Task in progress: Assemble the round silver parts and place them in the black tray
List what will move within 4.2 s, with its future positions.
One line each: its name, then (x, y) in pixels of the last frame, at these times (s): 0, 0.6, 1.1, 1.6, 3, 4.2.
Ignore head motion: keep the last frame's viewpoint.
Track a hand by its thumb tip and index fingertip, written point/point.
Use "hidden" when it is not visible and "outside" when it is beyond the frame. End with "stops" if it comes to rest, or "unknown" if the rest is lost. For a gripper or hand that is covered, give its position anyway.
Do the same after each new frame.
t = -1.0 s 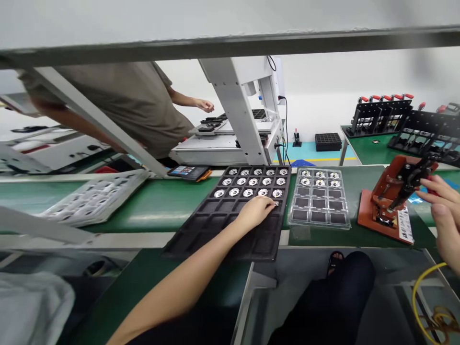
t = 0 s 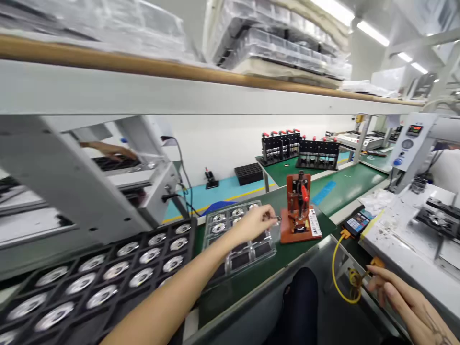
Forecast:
round silver part: (276, 220) (416, 269) outside (445, 221) (444, 201) (444, 201)
round silver part: (436, 219) (436, 219) (435, 220) (444, 199) outside (439, 338)
clear plastic sheet with discs: hidden hidden hidden hidden (419, 313) (414, 303)
left hand: (278, 219)/(275, 220) (404, 267)/(423, 274) (433, 226)/(435, 217) (447, 209)/(446, 196) outside outside/(446, 338)

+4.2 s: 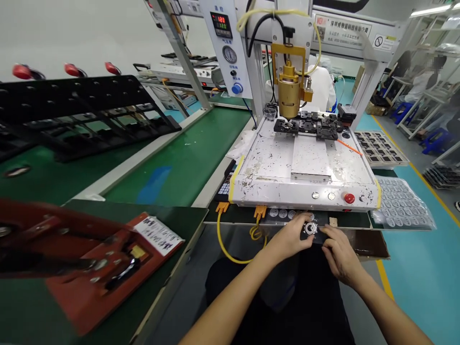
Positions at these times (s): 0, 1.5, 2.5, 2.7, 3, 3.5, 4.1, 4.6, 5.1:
round silver part: (310, 228) (256, 262) (255, 276) (258, 274) (259, 267) (244, 268) (209, 304) (175, 272) (114, 275)
small silver disc: hidden (288, 249) (267, 268) (269, 267) (268, 260) (256, 255) (236, 273) (206, 244) (146, 254)
left hand: (310, 237)/(313, 225) (257, 259)/(265, 243) (261, 272)/(273, 250) (264, 271)/(274, 249) (268, 270)/(273, 248) (257, 267)/(257, 260) (236, 283)/(236, 282) unknown
right hand: (327, 247)/(322, 247) (289, 245)/(294, 250) (272, 263)/(282, 268) (273, 260)/(282, 266) (273, 259)/(281, 257) (259, 257)/(267, 256) (247, 281)/(227, 267) (201, 261)/(201, 234) (150, 265)/(141, 252)

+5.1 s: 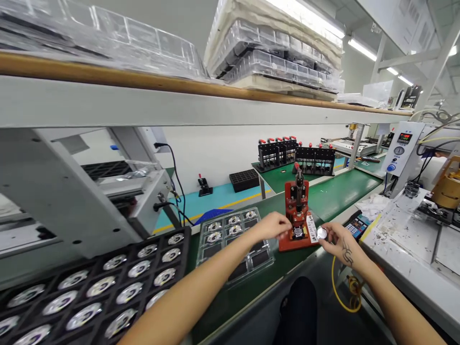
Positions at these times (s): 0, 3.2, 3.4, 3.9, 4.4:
round silver part: (234, 229) (281, 225) (346, 252) outside outside
left hand: (292, 225)/(289, 227) (275, 226)/(275, 227) (337, 251)/(345, 255) (433, 248)/(449, 238) (426, 233)/(423, 223)
right hand: (321, 240)/(320, 231) (390, 282)/(371, 278) (359, 274)/(357, 245) (458, 292)/outside outside

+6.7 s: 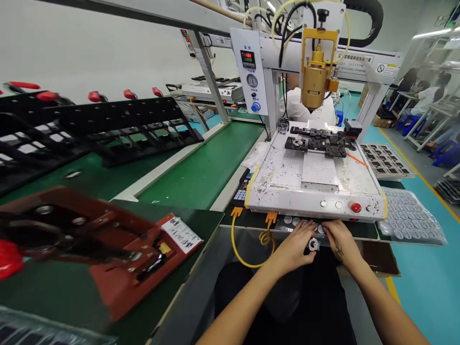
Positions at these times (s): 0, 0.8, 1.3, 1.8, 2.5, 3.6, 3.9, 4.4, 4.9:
round silver part: (313, 244) (313, 241) (305, 240) (303, 245) (274, 267) (277, 270) (278, 269) (268, 263) (251, 270)
small silver disc: hidden hidden hidden (325, 241) (297, 261) (276, 272) (277, 271) (267, 264) (249, 272)
left hand: (312, 254)/(318, 243) (314, 249)/(317, 239) (304, 248)/(308, 236) (307, 256)/(303, 240) (267, 268)/(276, 251) (271, 274)/(281, 253) (274, 274)/(282, 252) (264, 272)/(265, 243) (248, 277)/(250, 274)
right hand: (326, 229)/(318, 225) (330, 257)/(323, 256) (332, 237)/(329, 237) (323, 238)/(322, 233) (297, 255)/(303, 263) (281, 265)/(289, 272) (281, 265)/(289, 272) (272, 267)/(269, 266) (249, 283)/(249, 260)

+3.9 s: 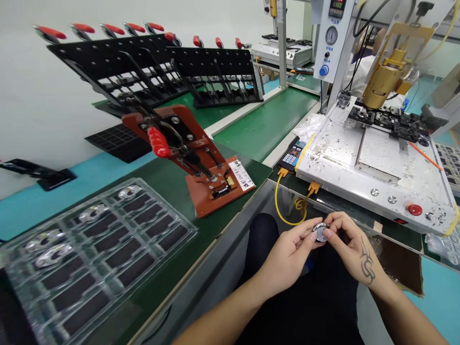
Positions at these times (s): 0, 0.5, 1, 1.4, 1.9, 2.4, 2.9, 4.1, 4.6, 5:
round silver part: (321, 232) (312, 223) (300, 222) (296, 207) (270, 178) (234, 182) (221, 185) hidden hidden hidden
round silver part: hidden hidden hidden hidden (185, 198) (196, 193) (141, 213) hidden hidden hidden
round silver part: (53, 255) (53, 255) (53, 255) (53, 255) (53, 255) (53, 255) (53, 255) (53, 255) (53, 255) outside
small silver disc: (321, 233) (312, 223) (300, 222) (296, 207) (270, 178) (234, 182) (221, 185) hidden hidden hidden
red-handled toggle press lever: (159, 143) (159, 143) (159, 143) (159, 143) (65, 23) (135, 70) (135, 70) hidden (159, 139) (159, 139)
left hand: (322, 234)/(327, 220) (311, 229)/(313, 205) (303, 226)/(299, 224) (260, 193)/(259, 192) unknown
right hand: (326, 229)/(330, 238) (317, 227)/(313, 226) (300, 231)/(300, 213) (296, 219)/(291, 201) (268, 192)/(267, 174) (238, 189)/(233, 179) (222, 191)/(217, 185) unknown

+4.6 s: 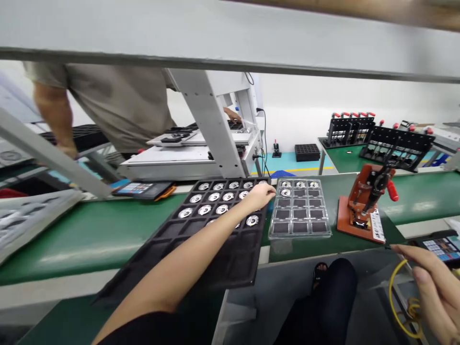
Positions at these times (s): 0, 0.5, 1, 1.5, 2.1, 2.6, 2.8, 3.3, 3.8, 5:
round silver part: (286, 193) (286, 186) outside hidden hidden outside outside outside stops
left hand: (273, 196)/(274, 197) (291, 188)/(288, 188) outside outside outside outside outside outside outside outside

